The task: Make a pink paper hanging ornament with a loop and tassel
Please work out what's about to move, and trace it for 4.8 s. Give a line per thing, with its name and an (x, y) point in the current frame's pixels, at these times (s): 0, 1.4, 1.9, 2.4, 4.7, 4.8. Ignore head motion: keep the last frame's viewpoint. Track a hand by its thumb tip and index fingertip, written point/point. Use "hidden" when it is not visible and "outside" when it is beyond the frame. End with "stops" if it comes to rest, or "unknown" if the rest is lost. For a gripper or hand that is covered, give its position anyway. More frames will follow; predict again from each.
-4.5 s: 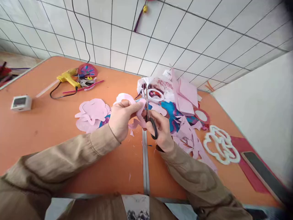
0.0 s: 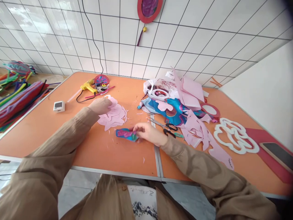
round blue fabric with rose print: (127, 134) (154, 99) (152, 103) (137, 134) stops
right hand: (135, 130)/(137, 130) (154, 98)/(154, 101) (152, 101)/(155, 105) (130, 115)/(125, 112) (153, 37)/(149, 33) (150, 45)/(150, 33)

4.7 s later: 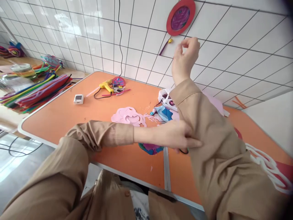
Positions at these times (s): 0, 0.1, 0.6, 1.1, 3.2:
left hand: (202, 143)/(185, 144) (203, 158)/(185, 154) (178, 167)/(164, 162) (148, 99)/(146, 97) (143, 85)/(139, 87)
right hand: (180, 47)/(177, 43) (174, 54)/(177, 43) (129, 108)/(128, 107) unknown

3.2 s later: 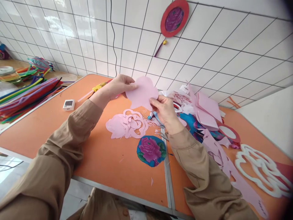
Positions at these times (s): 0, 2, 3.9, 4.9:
pink paper flower outline: (136, 123) (135, 117) (144, 105) (154, 106)
right hand: (147, 99)/(150, 103) (137, 111)/(138, 113) (152, 97)/(152, 97) (156, 99)/(160, 100)

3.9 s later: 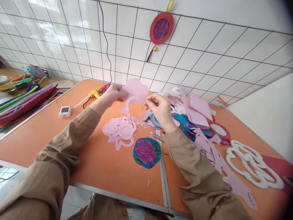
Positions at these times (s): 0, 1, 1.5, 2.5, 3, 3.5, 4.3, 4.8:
pink paper flower outline: (137, 110) (145, 110) (146, 113) (166, 130) (157, 120) (150, 112) (157, 114) (134, 114)
solid pink paper flower: hidden (140, 97) (145, 107) (176, 114) (162, 112) (152, 110) (138, 94) (138, 102)
right hand: (145, 101)/(146, 101) (149, 103)/(152, 104) (148, 101)/(151, 102) (165, 99)/(162, 104) unknown

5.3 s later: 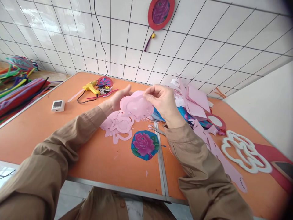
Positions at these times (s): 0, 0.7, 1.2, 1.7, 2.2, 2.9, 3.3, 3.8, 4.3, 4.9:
pink paper flower outline: (138, 106) (143, 101) stops
solid pink paper flower: (136, 105) (143, 99) (143, 97) (143, 97) (143, 96) (142, 96) (142, 96) (142, 97) (142, 97) (142, 100)
left hand: (135, 83)/(140, 95) (137, 89)/(132, 94) (138, 90)/(134, 93) (139, 92)/(133, 95) (139, 90)/(131, 95) (137, 93)/(135, 93) (137, 94)/(136, 93) (136, 92)/(136, 93) (138, 91)/(135, 92) (140, 94)/(135, 97)
right hand: (139, 93)/(145, 96) (148, 87)/(150, 92) (147, 90)/(152, 94) (148, 91)/(152, 94) (148, 90)/(153, 95) (148, 90)/(156, 98) (148, 90)/(153, 97) (149, 91)/(154, 97) (146, 90)/(153, 98) (146, 89)/(151, 94)

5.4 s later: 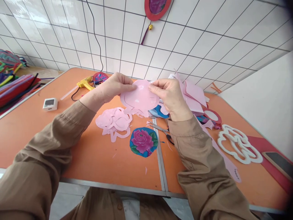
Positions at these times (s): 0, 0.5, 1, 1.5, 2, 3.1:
left hand: (139, 89)/(131, 92) (136, 91)/(129, 94) (135, 90)/(130, 94) (137, 89)/(128, 94) (137, 89)/(130, 96) (144, 93)/(134, 98)
right hand: (143, 84)/(148, 90) (139, 89)/(148, 94) (139, 87)/(148, 93) (141, 89)/(149, 94) (145, 88)/(149, 92) (144, 85)/(150, 88)

